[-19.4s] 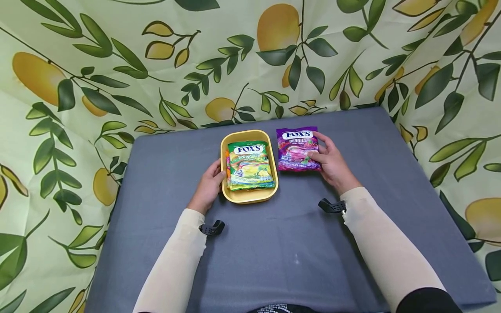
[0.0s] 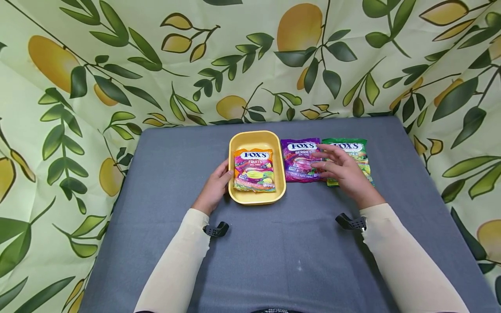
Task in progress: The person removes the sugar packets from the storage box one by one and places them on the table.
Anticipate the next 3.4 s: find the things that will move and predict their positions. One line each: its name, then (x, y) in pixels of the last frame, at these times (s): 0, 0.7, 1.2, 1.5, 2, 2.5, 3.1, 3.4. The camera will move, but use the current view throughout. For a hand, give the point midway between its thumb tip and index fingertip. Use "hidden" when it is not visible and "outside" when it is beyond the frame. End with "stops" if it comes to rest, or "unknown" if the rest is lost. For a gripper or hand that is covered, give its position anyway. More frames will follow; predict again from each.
right hand: (321, 152) (293, 156) (269, 159) (263, 158) (264, 160) (260, 161) stops

